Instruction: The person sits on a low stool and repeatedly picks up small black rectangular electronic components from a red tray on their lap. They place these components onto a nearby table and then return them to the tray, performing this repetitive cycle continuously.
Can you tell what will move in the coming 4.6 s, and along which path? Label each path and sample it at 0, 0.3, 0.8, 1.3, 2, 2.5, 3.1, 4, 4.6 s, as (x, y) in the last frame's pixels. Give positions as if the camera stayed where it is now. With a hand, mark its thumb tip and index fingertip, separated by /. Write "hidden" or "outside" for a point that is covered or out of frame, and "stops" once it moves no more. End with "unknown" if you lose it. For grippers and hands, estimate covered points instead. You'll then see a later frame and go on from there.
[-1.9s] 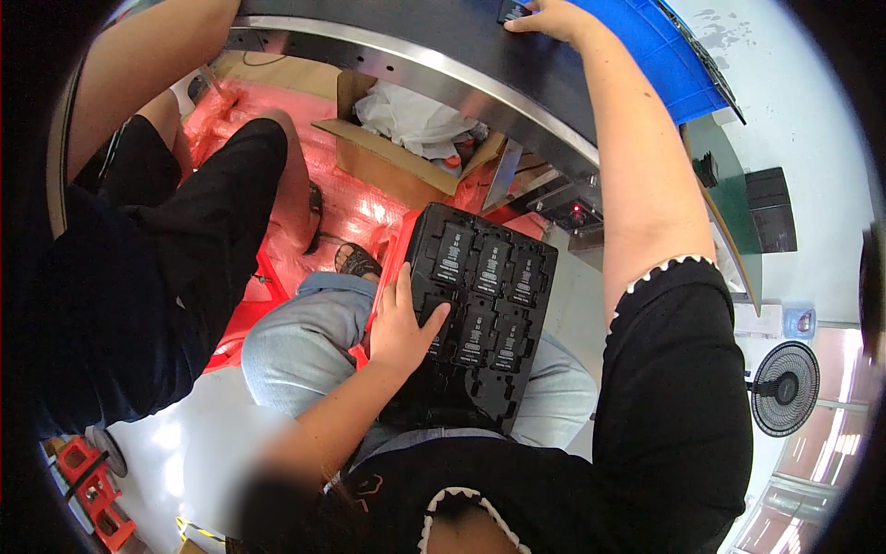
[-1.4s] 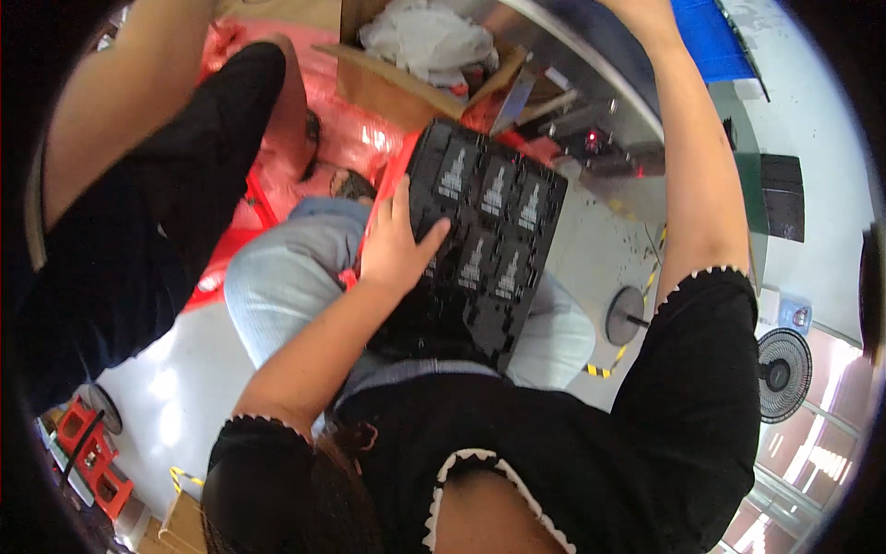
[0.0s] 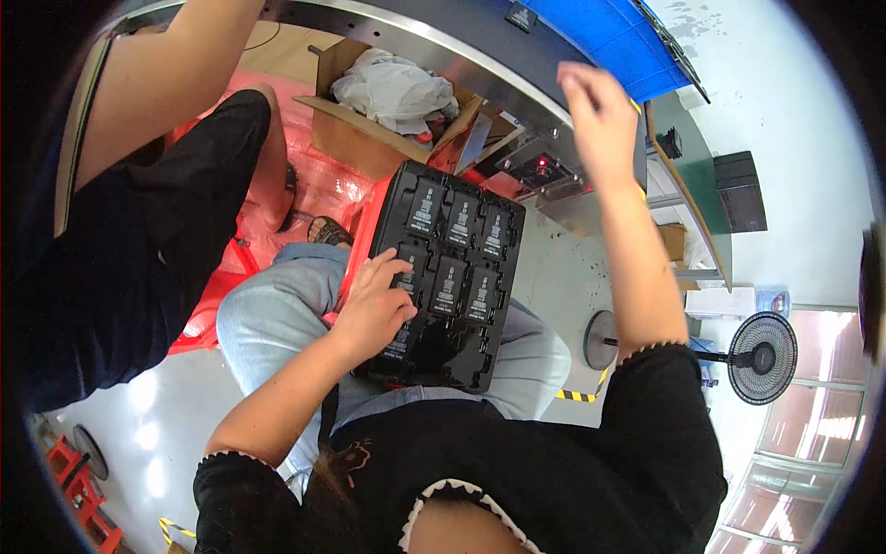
black rectangular battery: (521, 17) (554, 36) (518, 202) (428, 342) (433, 341) (443, 360) stops
left hand: (409, 314)/(404, 309) (402, 334)/(397, 328) (390, 337)/(390, 294) (421, 377)/(436, 336) (418, 379)/(436, 344) (415, 368)/(434, 335) (422, 368)/(439, 332) (399, 326)/(375, 277) (292, 303)/(265, 283)
right hand: (565, 82)/(562, 70) (552, 55)/(553, 26) (514, 231)/(525, 142) (555, 206)/(581, 179) (604, 95)/(634, 59) (460, 373)/(465, 324) (459, 350)/(467, 325) (460, 317)/(493, 287) (472, 321)/(490, 298)

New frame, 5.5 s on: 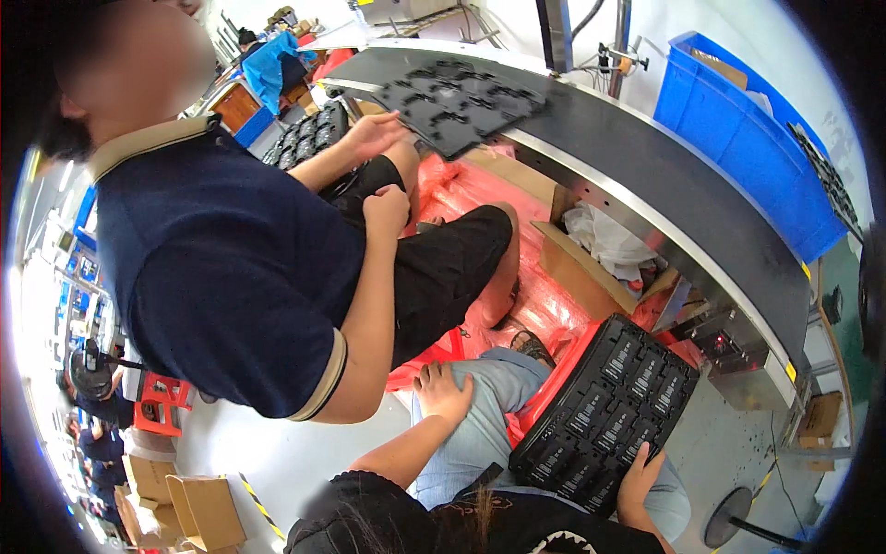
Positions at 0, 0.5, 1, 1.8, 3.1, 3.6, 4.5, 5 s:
black plastic battery tray: (605, 413) (612, 399) (654, 352) hidden hidden hidden hidden hidden
black plastic battery tray: (460, 105) (460, 105) (518, 144) (557, 461) (612, 419) stops
black rectangular battery: hidden hidden hidden hidden (625, 135) (625, 135) (691, 161) (717, 301)
black rectangular battery: hidden hidden hidden hidden (530, 92) (530, 92) (612, 112) (636, 121)
left hand: (469, 377)/(445, 363) (489, 367)/(463, 354) (576, 168)/(580, 192) (536, 455)/(534, 441) (526, 422)/(523, 393) (539, 434)/(537, 402) (620, 107)/(630, 81) (638, 140)/(635, 113)
right hand: (646, 444)/(659, 438) (653, 429)/(670, 428) (669, 390)/(688, 393) (685, 400)/(691, 381) (639, 412)/(645, 413) (650, 418)/(653, 414) (693, 174)/(701, 136) (725, 305)/(726, 285)

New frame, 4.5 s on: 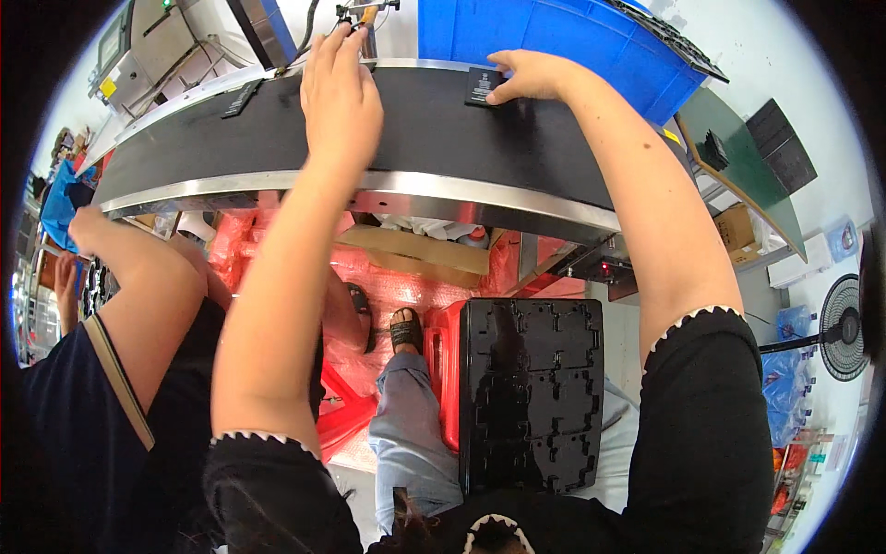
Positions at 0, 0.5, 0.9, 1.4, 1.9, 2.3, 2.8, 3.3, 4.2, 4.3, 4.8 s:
black plastic battery tray: (532, 395) (532, 395) (532, 395) (532, 395) (532, 395) (532, 395) (532, 395) (532, 395) (516, 392) (514, 389) (521, 401)
black rectangular battery: (483, 87) (598, 282) (533, 336) (543, 341) stops
black rectangular battery: (359, 81) (399, 72) (498, 136) (499, 352) (503, 341) stops
black rectangular battery: (241, 98) (241, 98) (241, 98) (241, 98) (367, 170) (490, 254) (592, 335) (577, 336) (588, 346) stops
black rectangular battery: hidden hidden (300, 125) (300, 125) (300, 125) (374, 96) (422, 83) (496, 132) (505, 406) stops
left hand: (363, 70)/(366, 31) (408, 93)/(397, 63) (506, 138)/(504, 74) (503, 347)/(503, 313) (502, 324)/(505, 293) (408, 127)/(417, 92) (429, 97)/(443, 60) (501, 142)/(484, 76) (455, 395)/(436, 366) (450, 391)/(438, 367) (458, 391)/(446, 362)
right hand: (492, 99)/(487, 51) (606, 258)/(595, 228) (531, 326)/(524, 305) (549, 337)/(556, 302) (557, 115)/(578, 66) (534, 89)/(538, 67) (590, 323)/(581, 306) (570, 356)/(561, 335) (590, 378)/(574, 371) (591, 386)/(564, 381) (611, 396)/(612, 383)

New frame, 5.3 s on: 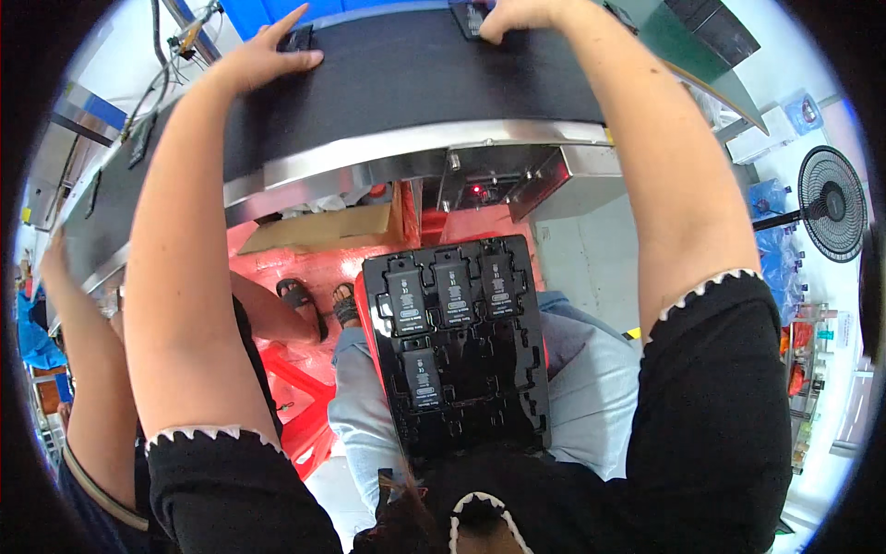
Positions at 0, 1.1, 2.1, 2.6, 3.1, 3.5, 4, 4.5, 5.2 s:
black plastic battery tray: hidden hidden (152, 232) (152, 232) (152, 232) (152, 232) (152, 232) (152, 232) (337, 238)
black rectangular battery: (472, 19) (507, 354) (516, 358) stops
black rectangular battery: (295, 40) (466, 362) stops
black rectangular battery: (141, 140) (141, 140) hidden hidden (478, 431) stops
black rectangular battery: (93, 194) (93, 194) (93, 194) (191, 295) (344, 390) (426, 424) (432, 434) (437, 439) (437, 439)
black rectangular battery: hidden (102, 213) (102, 213) (102, 213) (102, 213) (102, 213) (102, 213) (314, 330) (497, 391)
left hand: (307, 59)/(299, 8) (485, 387)/(473, 329) (499, 393)/(522, 357) unknown
right hand: (486, 42)/(466, 8) (519, 377)/(508, 327) (486, 24)/outside unknown

